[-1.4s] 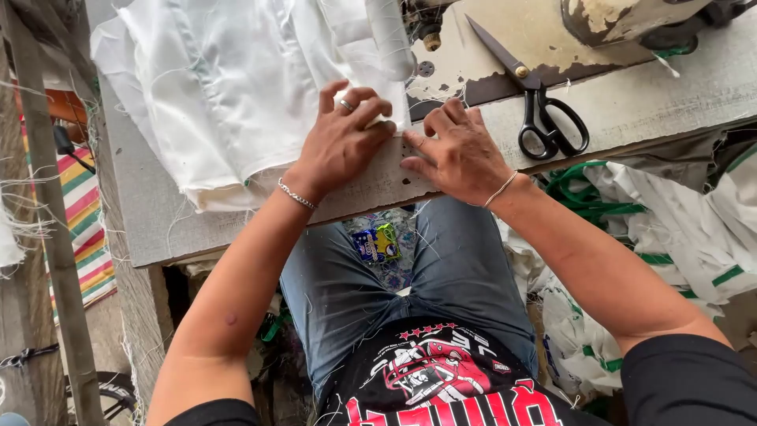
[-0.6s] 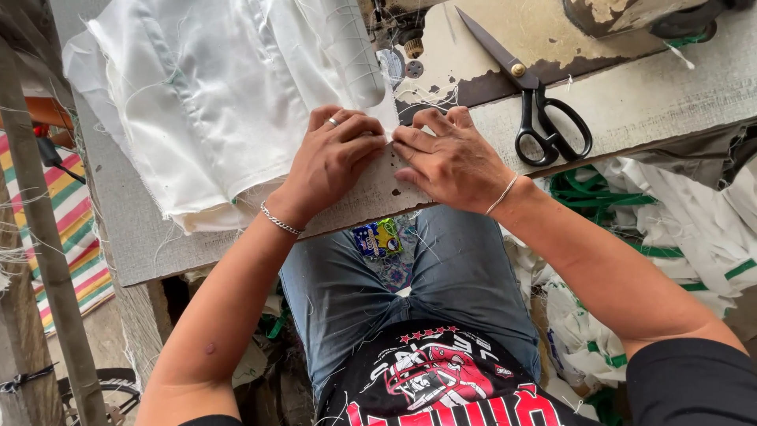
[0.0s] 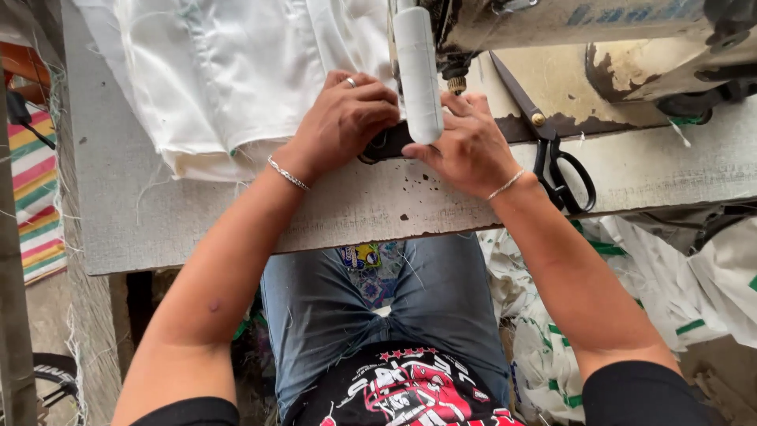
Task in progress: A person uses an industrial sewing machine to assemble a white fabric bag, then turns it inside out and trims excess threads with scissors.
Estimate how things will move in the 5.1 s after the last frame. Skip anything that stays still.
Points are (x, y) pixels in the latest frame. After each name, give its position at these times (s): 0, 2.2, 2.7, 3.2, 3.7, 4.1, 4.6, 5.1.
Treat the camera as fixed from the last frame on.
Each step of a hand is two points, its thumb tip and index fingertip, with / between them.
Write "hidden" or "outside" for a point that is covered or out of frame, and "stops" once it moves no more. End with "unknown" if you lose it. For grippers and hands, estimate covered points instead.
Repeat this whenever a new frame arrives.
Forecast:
white fabric bag with green handles: (248, 77) (239, 77) (249, 15) (292, 7) (357, 165) (323, 196) (265, 201) (267, 183)
left hand: (398, 124)/(394, 126) (399, 110)/(396, 117) (404, 95)/(398, 100) (267, 72)/(255, 44) (267, 190)/(245, 143) (220, 165)/(218, 169) (123, 95)/(113, 99) (390, 141)/(394, 125)

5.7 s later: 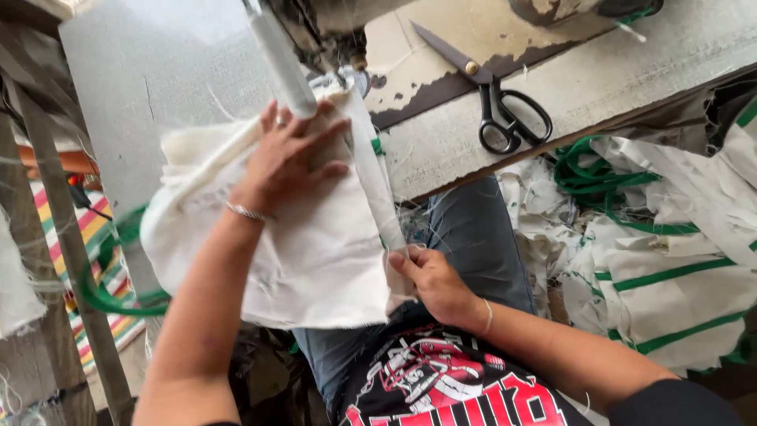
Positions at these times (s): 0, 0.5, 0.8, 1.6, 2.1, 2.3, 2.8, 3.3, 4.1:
white fabric bag with green handles: (278, 213) (269, 208) (260, 207) (262, 208) (265, 202) (267, 198) (261, 196) (253, 198) (242, 204)
left hand: (349, 170)/(347, 121) (388, 207)/(371, 161) (379, 191)/(365, 179) (375, 203)/(371, 208) (352, 191)/(351, 193) (381, 198)/(372, 188) (364, 184)/(369, 143) (356, 187)/(362, 149) (339, 158)/(349, 123)
right hand: (387, 251)/(389, 267) (378, 270)/(380, 264) (401, 197)/(404, 187) (394, 189)/(385, 177) (373, 203)/(372, 204) (379, 212)/(380, 212) (385, 209)/(390, 208) (383, 214)/(391, 209) (378, 176)/(368, 172)

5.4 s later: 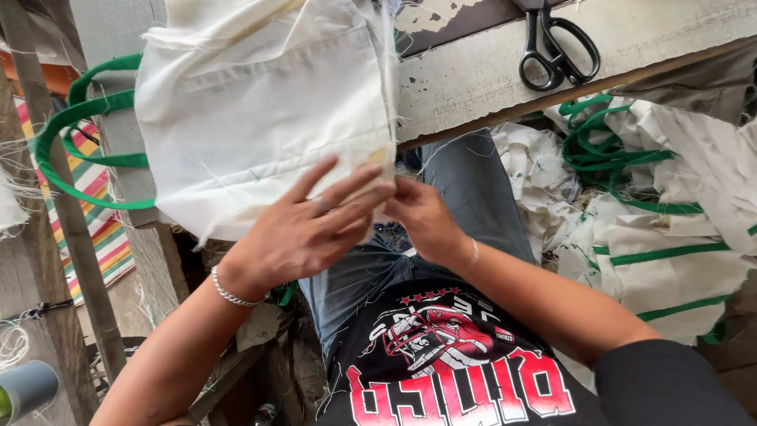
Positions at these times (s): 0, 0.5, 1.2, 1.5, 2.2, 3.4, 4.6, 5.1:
white fabric bag with green handles: (270, 112) (287, 121) (291, 126) (290, 129) (284, 129) (244, 110) (255, 120) (262, 124)
left hand: (365, 215)/(369, 216) (403, 230)/(410, 227) (399, 232)/(400, 231) (401, 228)/(396, 234) (173, 149)/(162, 173) (337, 214)/(342, 171) (355, 99)/(360, 91) (387, 120)/(396, 79)
right hand: (376, 194)/(369, 186) (397, 209)/(398, 202) (408, 224)/(395, 187) (409, 215)/(405, 204) (417, 211)/(411, 217) (389, 208)/(375, 207) (393, 221)/(385, 222) (395, 223)/(392, 221)

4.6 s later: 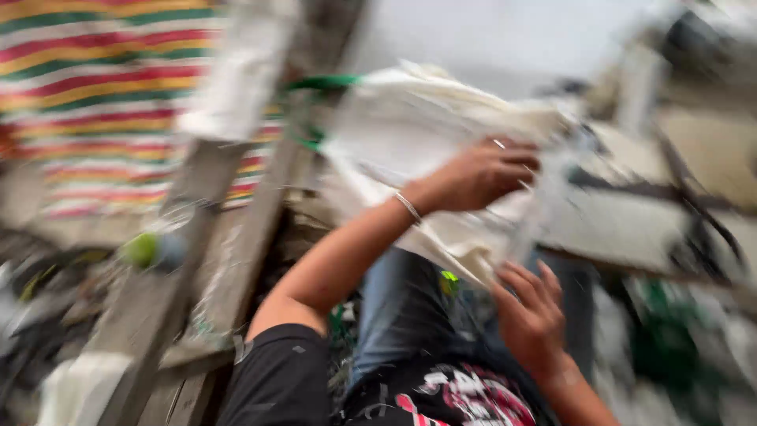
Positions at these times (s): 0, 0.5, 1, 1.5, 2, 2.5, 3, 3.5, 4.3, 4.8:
white fabric bag with green handles: (438, 166) (440, 171) (430, 175) (461, 176) (433, 178) (442, 178) (437, 173) (439, 181) (438, 133) (451, 106)
left hand: (520, 190)/(526, 187) (525, 217)/(549, 193) (313, 124)/(319, 117) (370, 128)/(375, 120) (350, 129)/(346, 136) (362, 138)/(349, 144) (343, 114)/(360, 130) (360, 159)/(338, 165) (377, 100)/(347, 98) (537, 193)/(536, 184)
right hand: (500, 296)/(490, 292) (503, 297)/(501, 294) (515, 304)/(499, 300) (506, 295)/(502, 295) (514, 298)/(502, 296) (525, 304)/(515, 302) (530, 306)/(516, 305) (542, 311)/(532, 310) (545, 221)/(539, 218) (549, 193)/(543, 191)

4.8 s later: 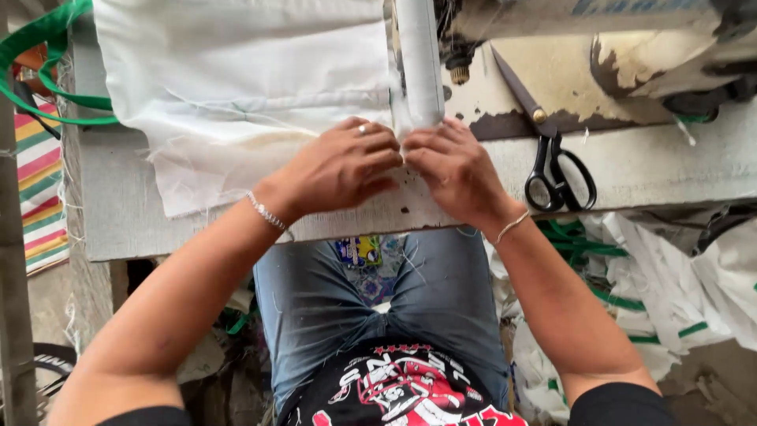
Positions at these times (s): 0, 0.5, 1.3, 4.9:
white fabric bag with green handles: (242, 83) (248, 86) (255, 84) (288, 127)
left hand: (392, 167)/(390, 153) (387, 147)/(381, 148) (407, 162)/(400, 162) (292, 139)/(258, 134)
right hand: (409, 156)/(402, 157) (412, 174)/(410, 161) (407, 197)/(412, 167) (430, 218)/(407, 207)

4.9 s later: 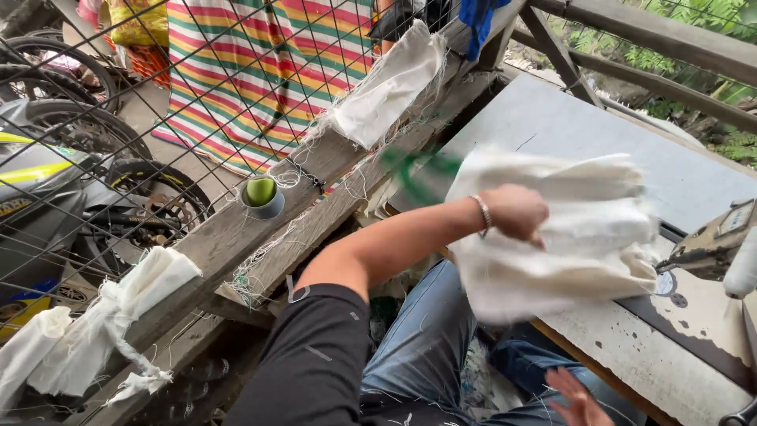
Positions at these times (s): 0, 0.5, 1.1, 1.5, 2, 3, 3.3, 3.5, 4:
white fabric bag with green handles: (550, 237) (559, 291) (556, 293) (531, 269) (530, 272) (530, 287) (533, 291) (541, 291) (532, 300)
left hand: (546, 244)/(525, 226) (522, 256)/(524, 241) (529, 204)/(535, 210) (531, 250)/(552, 227) (485, 397)/(554, 369) (569, 422)/(593, 409) (576, 321)/(594, 280) (581, 283)/(580, 245) (627, 236)/(622, 249)
right hand: (592, 379)/(559, 359) (614, 386)/(586, 347) (582, 391)/(576, 392) (529, 373)/(535, 357) (527, 381)/(524, 387) (574, 397)/(552, 377) (550, 388)/(543, 385) (547, 378)/(541, 384) (549, 384)/(557, 377)

